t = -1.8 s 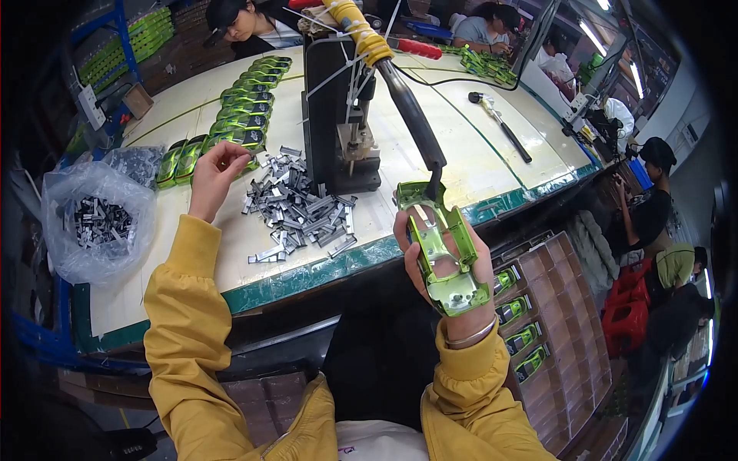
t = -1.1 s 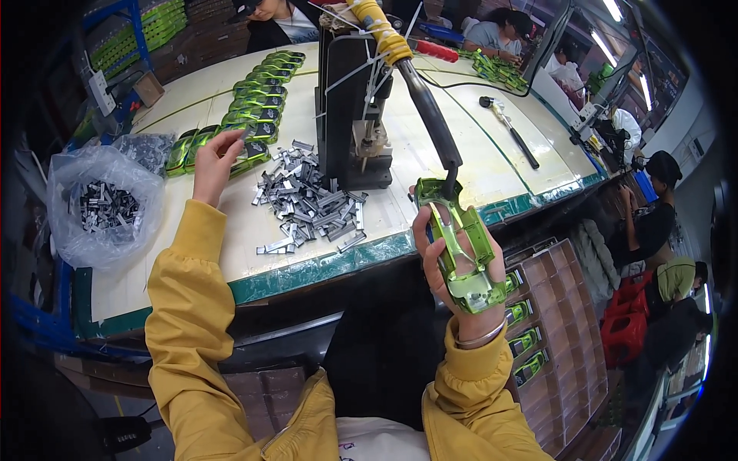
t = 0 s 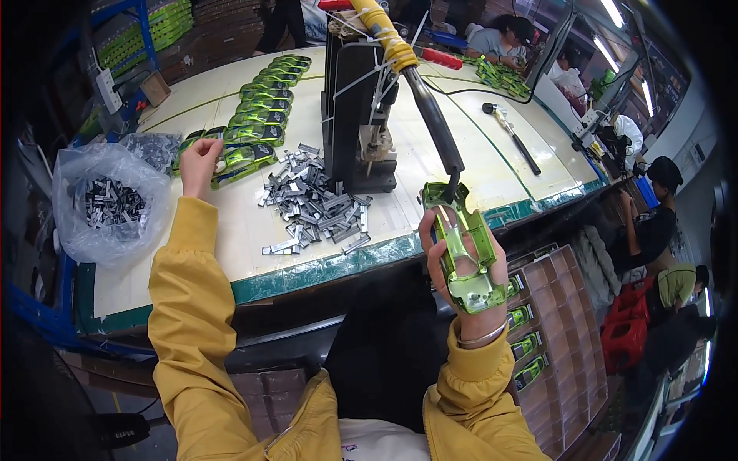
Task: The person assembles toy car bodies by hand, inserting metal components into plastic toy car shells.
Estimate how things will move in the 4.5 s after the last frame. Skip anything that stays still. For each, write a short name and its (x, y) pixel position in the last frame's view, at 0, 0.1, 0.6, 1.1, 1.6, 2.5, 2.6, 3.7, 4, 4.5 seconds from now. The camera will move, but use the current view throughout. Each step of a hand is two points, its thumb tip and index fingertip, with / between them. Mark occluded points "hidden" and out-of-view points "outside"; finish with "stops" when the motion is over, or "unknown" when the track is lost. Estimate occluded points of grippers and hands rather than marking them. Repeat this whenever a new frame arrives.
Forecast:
green toy car shell: (462, 247) (461, 246) (455, 249) (509, 332) (547, 334) (555, 323) stops
green toy car shell: (243, 163) (243, 163) (243, 163) (243, 163) (243, 163) (243, 163) (243, 163) (248, 162) (236, 174) (212, 248)
small metal spoiler piece: (220, 141) (224, 140) (223, 141) hidden hidden (208, 173) (209, 175) (217, 169) (206, 180) (180, 238)
left hand: (221, 141)/(220, 145) (223, 140)/(222, 144) (223, 144)/(222, 147) (196, 137)/(197, 137) (215, 146)/(215, 149) (207, 161)/(207, 168) (209, 163)/(208, 169) (219, 164)/(218, 162) (206, 175)/(208, 172) (181, 238)/(186, 230)
right hand: (480, 213)/(453, 200) (476, 212)/(450, 201) (471, 216)/(443, 204) (533, 312)/(523, 300) (559, 316)/(564, 320) (483, 312)/(485, 295) (469, 314)/(469, 297) (426, 326)/(422, 312) (410, 335)/(404, 320) (288, 346)/(260, 319)

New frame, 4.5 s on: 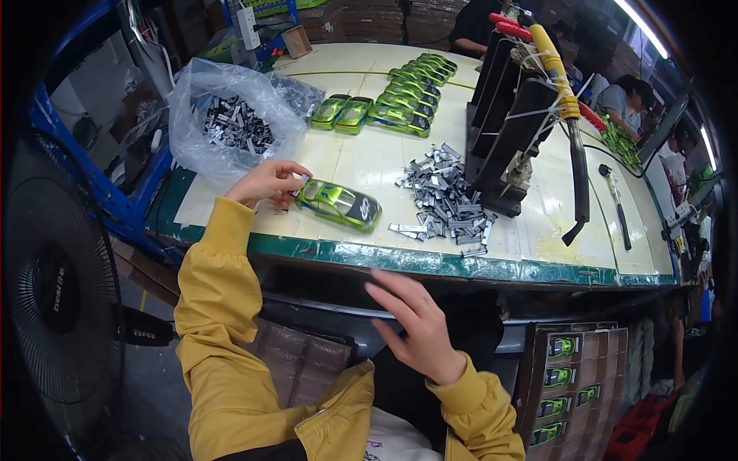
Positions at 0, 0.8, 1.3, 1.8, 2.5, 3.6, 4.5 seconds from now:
green toy car shell: (338, 204) (349, 230) (445, 316) (547, 296) (563, 289) (567, 291) (553, 285)
small metal spoiler piece: (301, 183) (318, 209) hidden hidden hidden hidden hidden
small metal spoiler piece: hidden hidden (417, 163) (427, 155) (414, 136) (411, 131) (409, 129)
left hand: (303, 184)/(309, 178) (320, 219)/(330, 203) (410, 168)/(418, 165) (426, 156)/(425, 154) (413, 136)/(419, 133) (411, 129)/(410, 125) (407, 121)/(404, 117)
right hand: (381, 320)/(374, 286) (344, 262)/(326, 210) (466, 302)/(460, 261) (571, 282)/(554, 261) (589, 273)/(574, 254) (590, 272)/(578, 252) (579, 266)/(563, 249)

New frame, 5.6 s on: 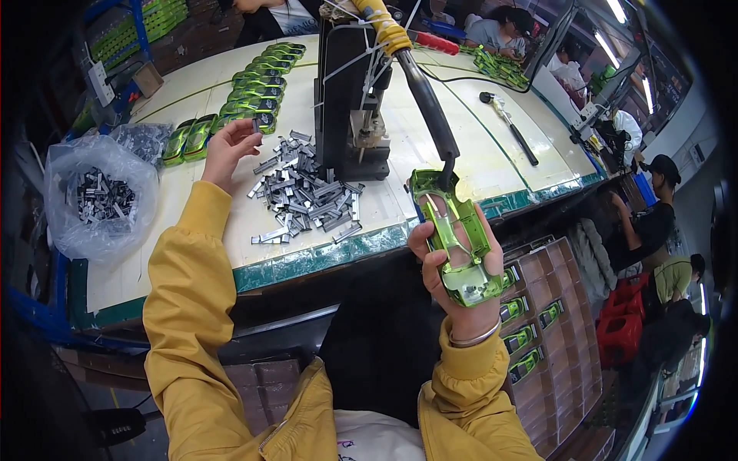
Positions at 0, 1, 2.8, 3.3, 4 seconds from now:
green toy car shell: (454, 237) (453, 234) hidden hidden (549, 347)
small metal spoiler piece: (256, 126) (261, 134) (229, 114) hidden hidden
left hand: (256, 133)/(256, 123) (263, 141)/(263, 132) (224, 119)/(223, 116) (214, 118)/(212, 118) (231, 115)/(231, 114)
right hand: (477, 207)/(444, 197) (478, 208)/(448, 194) (557, 329)/(572, 327) (557, 320)/(573, 311) (455, 327)/(448, 300)

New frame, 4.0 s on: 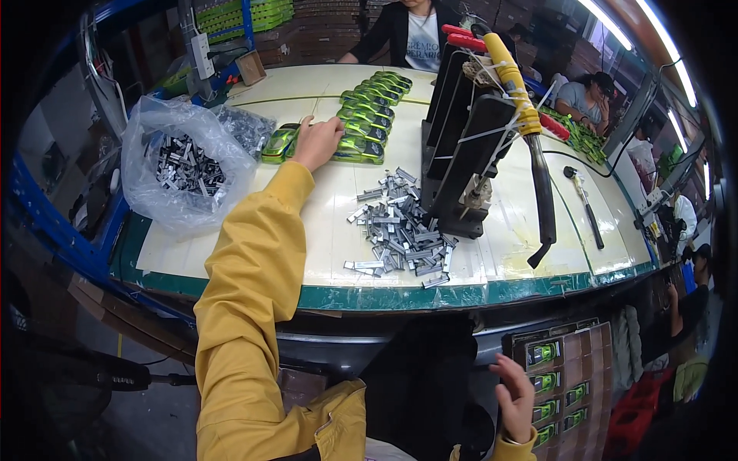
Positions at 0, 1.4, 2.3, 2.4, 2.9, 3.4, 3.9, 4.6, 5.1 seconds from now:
green toy car shell: (353, 150) (337, 206) (326, 215) (323, 216) (315, 226) (310, 226) (305, 232) (433, 335) (514, 313)
small metal spoiler piece: hidden hidden hidden hidden hidden hidden hidden (386, 244) (384, 194)
left hand: (339, 131)/(338, 130) (302, 189)/(301, 195) (300, 202)/(290, 208) (301, 206)/(292, 212) (304, 203)/(300, 208) (298, 208)/(298, 211) (293, 213)/(293, 204) (377, 259)/(392, 232) (381, 189)/(387, 195)
right hand: (499, 386)/(501, 361) (344, 250)/(335, 205) (322, 233)/(320, 186) (320, 233)/(312, 182) (312, 238)/(297, 189) (310, 242)/(297, 193) (310, 242)/(296, 205) (481, 319)/(470, 269) (540, 289)/(523, 271)

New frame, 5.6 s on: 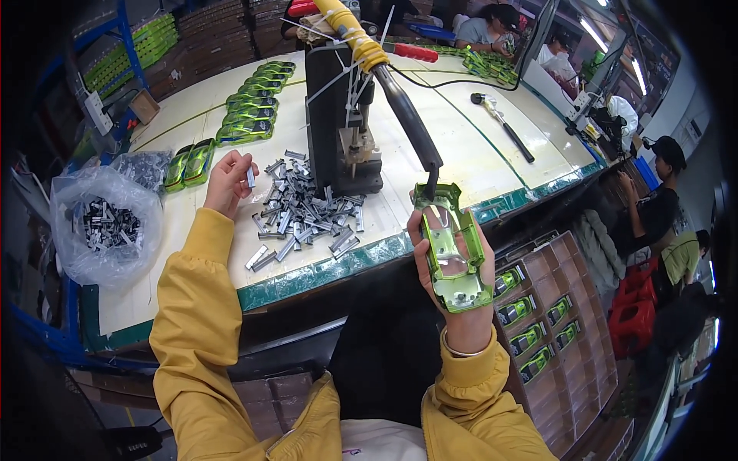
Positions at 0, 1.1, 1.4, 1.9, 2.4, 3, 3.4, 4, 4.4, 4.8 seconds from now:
green toy car shell: (451, 247) (455, 245) (454, 246) (455, 244) (452, 246) (433, 248) stops
small metal spoiler piece: (250, 176) (253, 163) (253, 163) (254, 159) (248, 155) (249, 153) (249, 156) (252, 160) (256, 161) (236, 154)
left hand: (249, 155)/(242, 167) (247, 158)/(251, 149) (252, 160)/(256, 149) (247, 159)/(252, 149) (238, 156)/(243, 152) (248, 159)/(251, 151) (244, 157)/(248, 152) (249, 160)/(252, 156) (253, 161)/(256, 158) unknown
right hand: (473, 210)/(439, 198) (476, 205)/(446, 200) (478, 204)/(446, 200) (477, 207)/(439, 196) (479, 204)/(441, 200) (455, 207)/(425, 200) (461, 206)/(425, 198) stops

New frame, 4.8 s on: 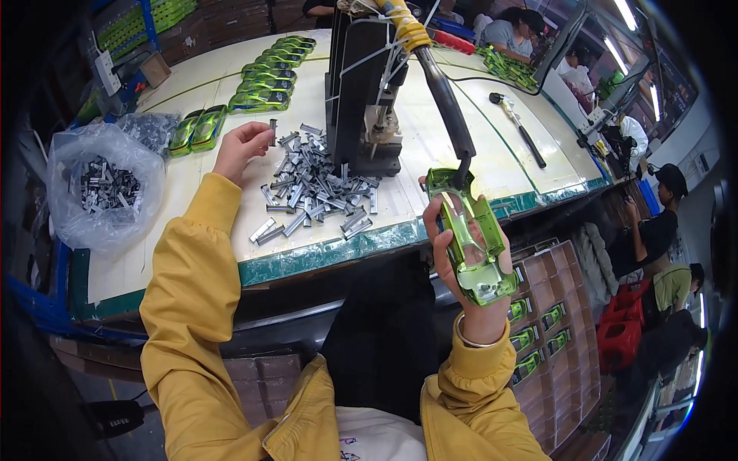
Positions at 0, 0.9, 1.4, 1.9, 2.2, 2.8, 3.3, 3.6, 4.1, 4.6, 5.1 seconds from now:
green toy car shell: (468, 235) (497, 287) (557, 363) (561, 370) stops
green toy car shell: (184, 133) hidden hidden hidden (172, 152) (226, 242) (212, 246) (217, 243) (215, 245) (366, 291) (450, 237)
green toy car shell: (209, 128) (209, 128) (212, 131) (214, 133) (216, 134) (219, 206) (218, 200) stops
small metal spoiler piece: (248, 122) (208, 108) hidden hidden hidden hidden (197, 233) (197, 232) hidden hidden hidden
small metal spoiler piece: hidden hidden hidden hidden hidden hidden hidden hidden hidden (284, 210) (296, 224)
right hand: (486, 199)/(455, 189) (519, 257)/(495, 247) (553, 355)/(579, 347) (568, 350)/(586, 350) (567, 328)/(580, 316) (304, 306)/(289, 272) (238, 258)/(226, 215) (238, 258)/(225, 213) (218, 252)/(188, 219) (395, 260)/(391, 215) (466, 208)/(438, 194)

